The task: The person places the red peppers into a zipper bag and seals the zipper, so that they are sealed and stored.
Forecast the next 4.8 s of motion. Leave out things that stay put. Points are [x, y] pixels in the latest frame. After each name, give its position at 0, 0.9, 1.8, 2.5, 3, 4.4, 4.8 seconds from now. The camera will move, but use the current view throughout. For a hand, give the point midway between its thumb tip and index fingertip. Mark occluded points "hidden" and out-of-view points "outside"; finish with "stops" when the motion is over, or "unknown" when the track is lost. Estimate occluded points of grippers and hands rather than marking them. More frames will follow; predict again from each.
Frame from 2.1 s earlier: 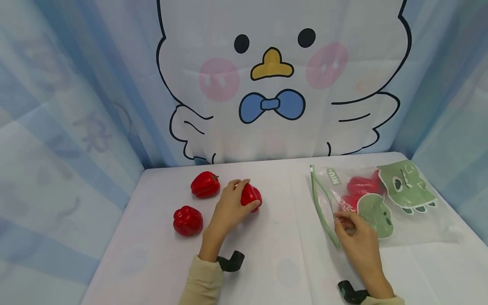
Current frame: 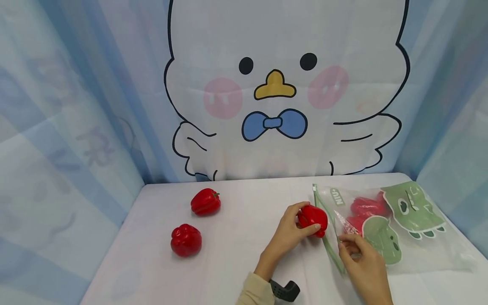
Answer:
red bell pepper: [313, 221] [320, 225] [324, 227] [328, 227] [335, 228] [342, 228] [342, 228]
left hand: [315, 213] [324, 217] [328, 220] [329, 222] [328, 222] [311, 212] [291, 199]

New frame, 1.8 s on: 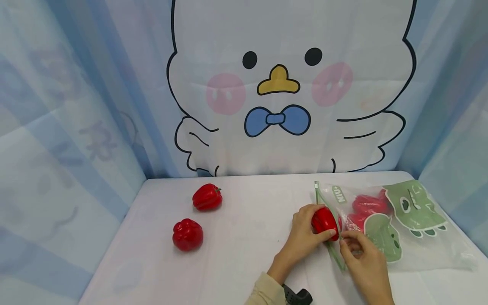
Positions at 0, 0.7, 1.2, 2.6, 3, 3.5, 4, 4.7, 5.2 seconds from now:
red bell pepper: [325, 225] [329, 224] [336, 225] [343, 225] stops
left hand: [329, 217] [330, 219] [329, 220] [313, 209] [293, 196] [263, 184] [251, 183] [222, 209] [210, 218]

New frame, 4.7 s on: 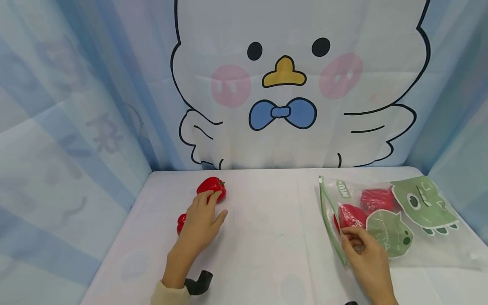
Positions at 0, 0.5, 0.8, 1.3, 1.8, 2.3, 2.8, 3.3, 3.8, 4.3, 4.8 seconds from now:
red bell pepper: [191, 226] [191, 226] [193, 227] [193, 227] [194, 227] [194, 228] [196, 226] [208, 222] [224, 220] [245, 221] [271, 220]
left hand: [226, 203] [214, 212] [209, 217] [206, 219] [205, 219] [205, 221] [208, 218] [217, 212] [230, 210] [251, 210] [276, 209]

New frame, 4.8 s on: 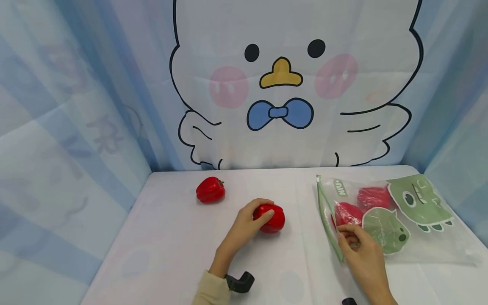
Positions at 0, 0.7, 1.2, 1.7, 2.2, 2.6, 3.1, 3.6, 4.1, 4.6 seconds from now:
red bell pepper: [269, 219] [288, 219] [295, 220] [306, 221] [317, 221] [319, 222] [321, 221] [323, 222] stops
left hand: [274, 207] [293, 207] [300, 208] [312, 209] [321, 209] [323, 209] [324, 208] [323, 209] [324, 213] [325, 218]

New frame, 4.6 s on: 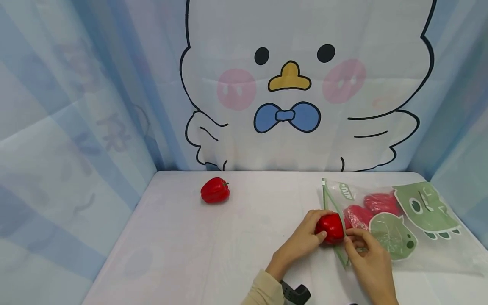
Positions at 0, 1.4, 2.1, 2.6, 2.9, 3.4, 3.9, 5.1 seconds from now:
red bell pepper: [331, 229] [340, 233] [354, 231] [365, 229] stops
left hand: [331, 222] [339, 228] [343, 230] [339, 231] [339, 233] [338, 230] [329, 220] [282, 191]

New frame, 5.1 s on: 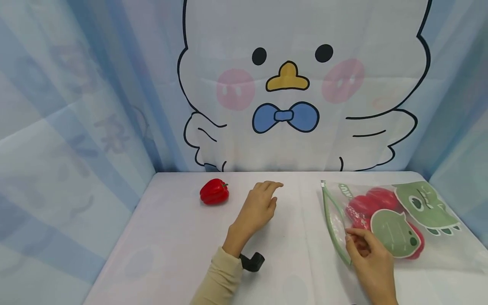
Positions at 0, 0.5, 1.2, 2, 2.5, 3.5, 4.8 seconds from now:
red bell pepper: [214, 191] [214, 191] [214, 191] [215, 191] [216, 192] [219, 190] [248, 193]
left hand: [281, 191] [260, 180] [236, 175] [220, 178] [219, 181] [222, 184] [248, 183]

